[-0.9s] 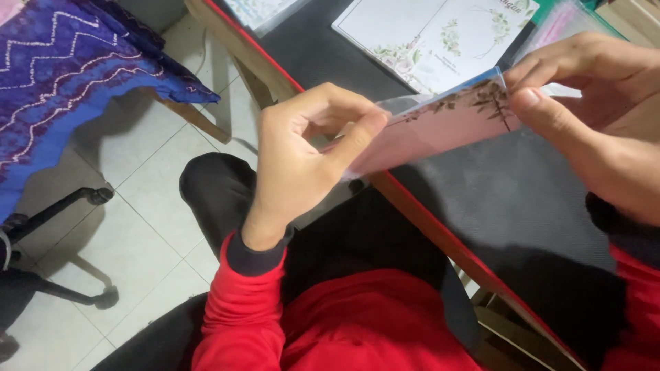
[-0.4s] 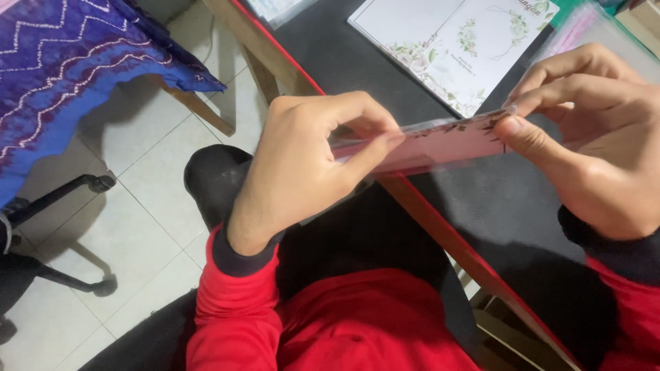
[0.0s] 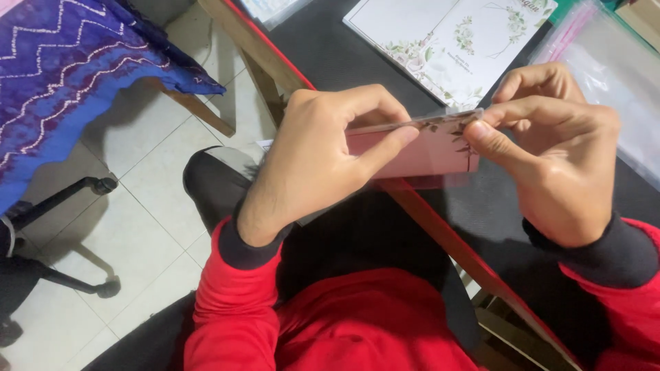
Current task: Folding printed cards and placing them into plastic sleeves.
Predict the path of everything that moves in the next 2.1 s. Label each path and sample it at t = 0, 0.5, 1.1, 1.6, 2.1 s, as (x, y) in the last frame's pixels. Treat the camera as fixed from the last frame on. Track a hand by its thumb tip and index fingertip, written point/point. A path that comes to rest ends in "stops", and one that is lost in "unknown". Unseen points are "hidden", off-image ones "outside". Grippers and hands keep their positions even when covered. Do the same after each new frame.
folded floral card: (418, 147) (400, 130) (369, 171) (477, 112) hidden
clear plastic sleeve: (412, 155) (403, 137) (383, 128) (482, 121) hidden
left hand: (412, 130)/(403, 134) (355, 121)/(351, 121) (350, 152)/(339, 107) (411, 152)/(400, 78) outside
right hand: (466, 126)/(481, 119) (467, 136)/(467, 125) (470, 90)/(460, 102) (513, 117)/(515, 131) (533, 184)/(542, 150)

